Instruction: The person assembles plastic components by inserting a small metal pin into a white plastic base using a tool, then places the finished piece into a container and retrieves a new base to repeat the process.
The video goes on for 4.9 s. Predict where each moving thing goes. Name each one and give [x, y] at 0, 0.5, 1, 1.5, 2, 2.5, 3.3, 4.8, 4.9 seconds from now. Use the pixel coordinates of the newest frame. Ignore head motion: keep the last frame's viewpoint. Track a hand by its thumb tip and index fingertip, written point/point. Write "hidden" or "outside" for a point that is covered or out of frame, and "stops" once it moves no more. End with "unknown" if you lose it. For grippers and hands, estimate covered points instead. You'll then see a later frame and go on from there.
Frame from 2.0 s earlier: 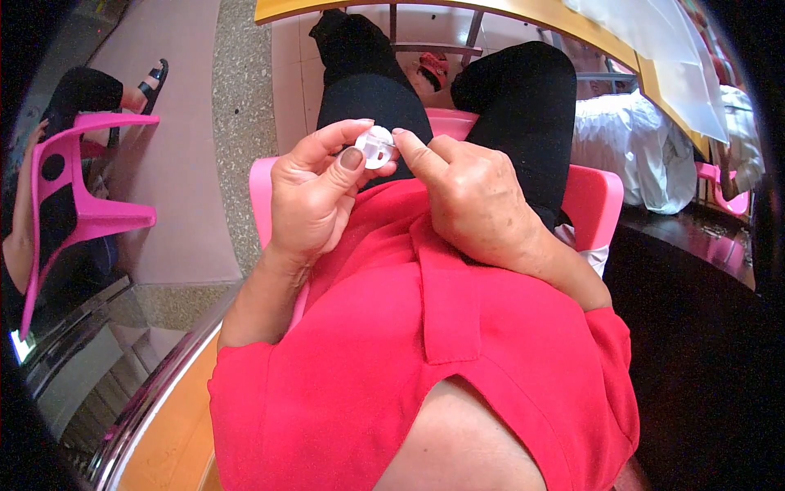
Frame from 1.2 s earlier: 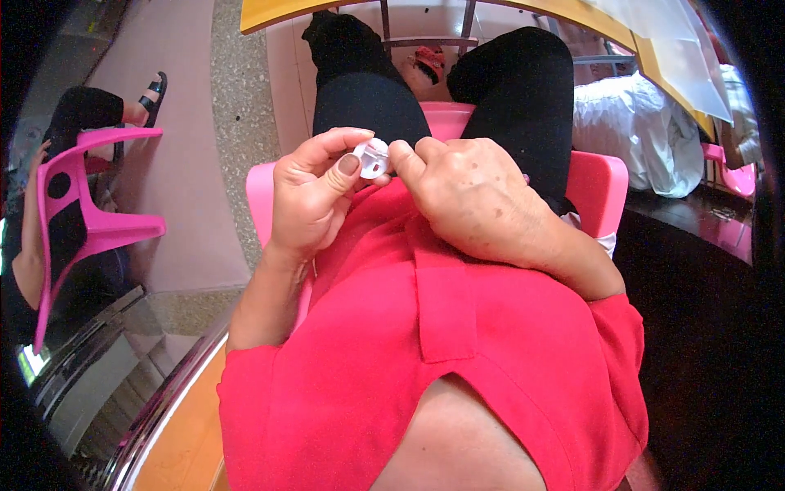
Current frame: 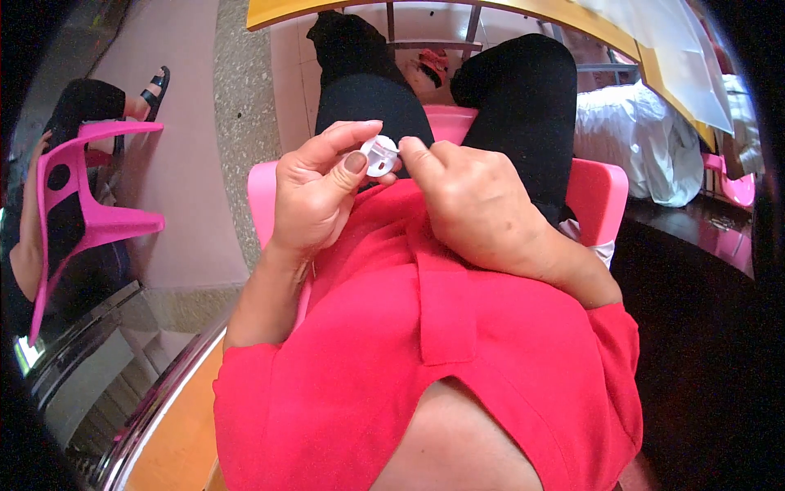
small screwdriver with clear handle: [395, 152] [392, 153] [389, 154] [386, 162] [526, 189] [395, 160] [525, 192] [463, 123] [473, 122]
round white plastic base: [379, 156] [372, 150] [370, 149] [374, 155] [388, 157] [379, 157] [391, 172] hidden hidden
left hand: [360, 155]/[372, 125] [362, 156]/[367, 121] [363, 157]/[367, 125] [369, 162]/[373, 135] [387, 161]/[395, 138] [364, 151]/[383, 131] [391, 164]/[401, 154] unknown
right hand: [430, 180]/[412, 144] [428, 179]/[403, 153] [424, 182]/[394, 148] [414, 187]/[408, 158] [428, 187]/[421, 155] [435, 183]/[420, 165] [420, 195]/[424, 172] [498, 151]/[498, 140] [505, 151]/[503, 138]

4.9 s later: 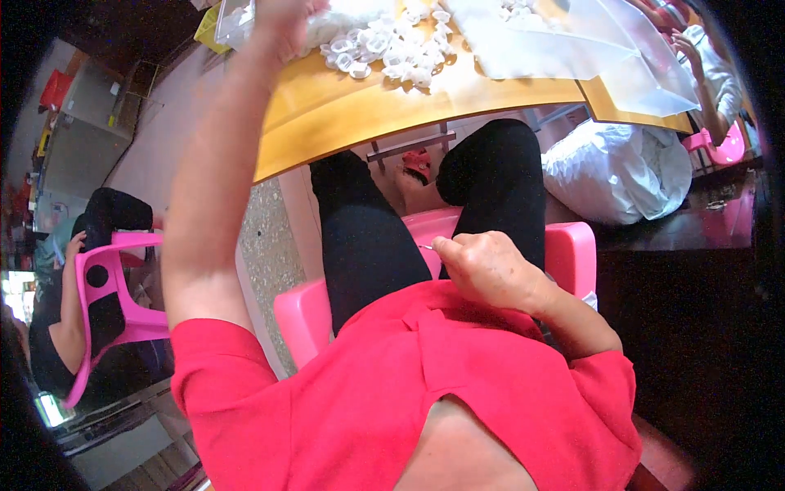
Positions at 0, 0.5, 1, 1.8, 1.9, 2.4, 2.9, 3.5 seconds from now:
small screwdriver with clear handle: [427, 247] [424, 250] [396, 220] [372, 287] [372, 292] [368, 292] [369, 287] [371, 278]
round white plastic base: hidden [358, 75] [375, 252] [346, 287] [348, 291] [351, 292] [354, 294] [357, 282]
left hand: outside [358, 79]/[356, 72] [345, 235]/[368, 228] [331, 293]/[336, 268] [334, 297]/[338, 271] [341, 297]/[344, 273] [344, 299]/[346, 275] [342, 287]/[348, 266]
right hand: [457, 262]/[453, 252] [454, 266]/[448, 257] [399, 243]/[395, 232] [398, 294]/[375, 279] [399, 297]/[373, 284] [395, 304]/[374, 286] [395, 301]/[373, 285] [410, 289]/[376, 269]

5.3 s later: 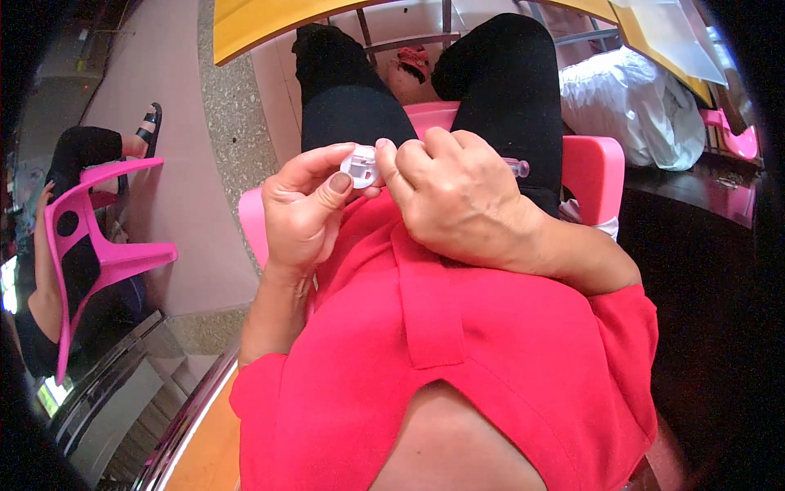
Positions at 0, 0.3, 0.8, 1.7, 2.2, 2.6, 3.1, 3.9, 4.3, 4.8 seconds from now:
small screwdriver with clear handle: [515, 167] [520, 167] [377, 158] [372, 166] [376, 170] [502, 188] [385, 151] [369, 178] [510, 178] [371, 187]
round white plastic base: [361, 167] [365, 176] [358, 161] [356, 163] [363, 167] [375, 173] [348, 159] [362, 173] [365, 182] [367, 187]
left hand: [343, 178]/[348, 146] [350, 182]/[358, 154] [347, 169]/[350, 136] [347, 173]/[350, 140] [361, 177]/[362, 148] [378, 181]/[379, 159] [326, 162]/[340, 135] [348, 170]/[363, 152] [357, 172]/[370, 162] [361, 174]/[372, 168]
right hand: [409, 187]/[401, 152] [416, 193]/[400, 157] [420, 182]/[390, 151] [403, 194]/[389, 161] [411, 192]/[395, 154] [405, 188]/[413, 174] [437, 183]/[411, 144] [395, 198]/[412, 187] [393, 207]/[409, 188] [398, 210]/[403, 190]

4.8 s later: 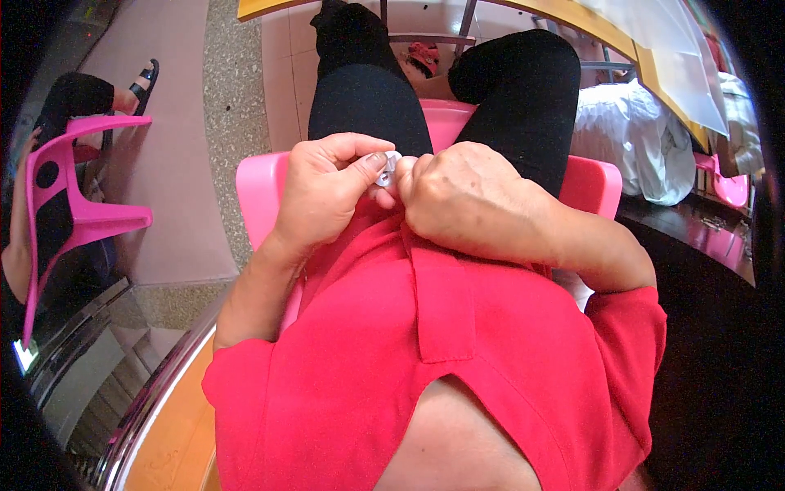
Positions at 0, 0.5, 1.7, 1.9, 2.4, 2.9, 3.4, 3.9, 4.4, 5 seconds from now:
small screwdriver with clear handle: [392, 171] [424, 100] [414, 151] [409, 152] [416, 140] [403, 153] [540, 158] [541, 160] [430, 142] [467, 121]
round white plastic base: [386, 171] [376, 133] [398, 146] [398, 147] [399, 143] [394, 146] [395, 162] [405, 164] [405, 146] hidden
left hand: [384, 156]/[394, 152] [354, 120]/[378, 112] [376, 139]/[391, 120] [377, 141]/[391, 121] [377, 141]/[394, 120] [376, 141]/[390, 122] [387, 151]/[397, 143] [396, 150]/[406, 145] [377, 129]/[403, 123] unknown
right hand: [418, 198]/[425, 179] [470, 137]/[449, 108] [448, 177]/[440, 136] [444, 176]/[437, 142] [459, 169]/[445, 130] [433, 177]/[436, 150] [431, 183]/[432, 159] [439, 186]/[448, 173] [468, 166]/[461, 139] [492, 148]/[492, 136]

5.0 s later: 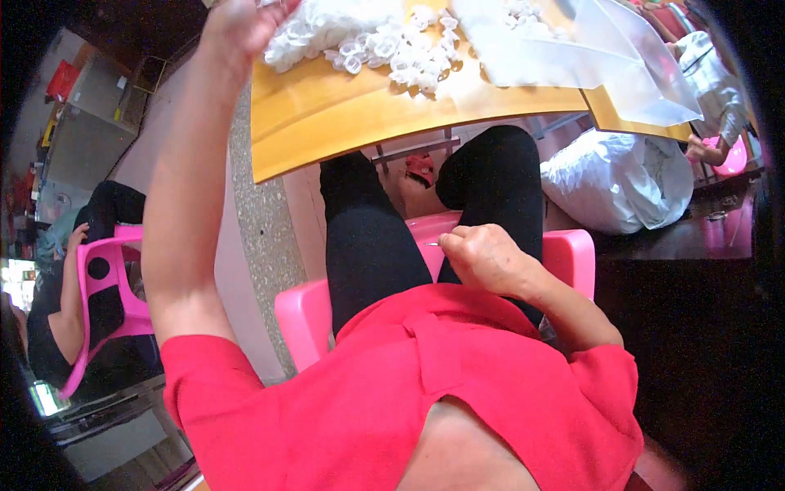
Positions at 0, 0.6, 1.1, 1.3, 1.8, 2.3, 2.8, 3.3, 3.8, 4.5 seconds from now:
small screwdriver with clear handle: [435, 244] [431, 245] [416, 172] [389, 220] [386, 287] [372, 291] [374, 292] stops
round white plastic base: hidden [361, 54] [388, 183] [382, 245] [351, 285] [351, 288] [356, 288] stops
left hand: outside [367, 60]/[356, 60] [377, 179]/[378, 171] [362, 245]/[364, 236] [345, 298]/[347, 262] [347, 301]/[347, 267] [353, 301]/[351, 270] stops
right hand: [458, 261]/[457, 251] [453, 256]/[455, 251] [409, 191]/[410, 192] [398, 236]/[389, 231] [402, 298]/[383, 285] [395, 297]/[375, 281] [395, 307]/[385, 293] [388, 304]/[375, 294] [390, 301]/[376, 292] [384, 304]/[376, 301]

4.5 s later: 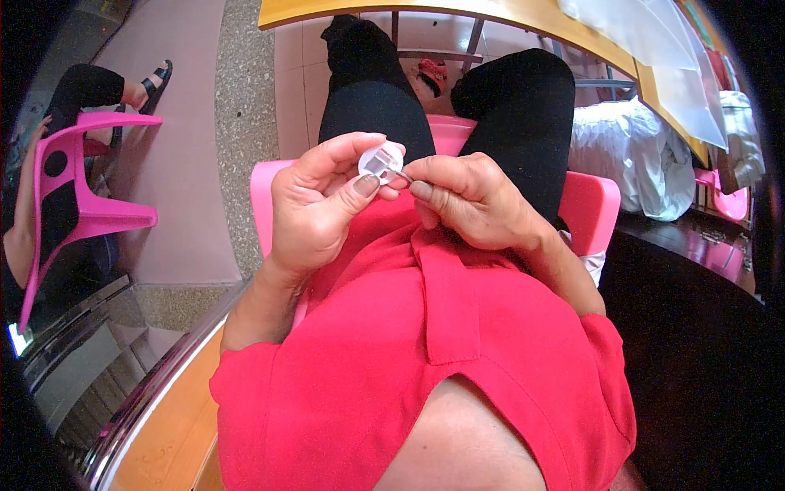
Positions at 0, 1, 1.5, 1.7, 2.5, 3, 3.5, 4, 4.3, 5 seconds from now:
small screwdriver with clear handle: [406, 177] [404, 152] [400, 155] [401, 154] [399, 160] [411, 182] [405, 166] [401, 165] [399, 167] [400, 155]
round white plastic base: [381, 163] [375, 148] [378, 153] [378, 152] [383, 157] [399, 185] [389, 165] [389, 164] [387, 167] [377, 146]
left hand: [374, 178]/[380, 137] [356, 153]/[370, 124] [364, 165]/[371, 133] [365, 164]/[372, 132] [372, 170]/[376, 139] [390, 190]/[402, 168] [372, 165]/[387, 142] [374, 166]/[386, 143] [376, 169]/[385, 147] [371, 157]/[369, 124]
right hand: [414, 191]/[399, 186] [426, 182]/[409, 159] [427, 186]/[408, 153] [428, 187]/[409, 154] [429, 188]/[408, 154] [454, 205]/[438, 185] [440, 199]/[433, 177] [434, 196]/[427, 175] [433, 190]/[417, 184] [408, 167]/[394, 179]

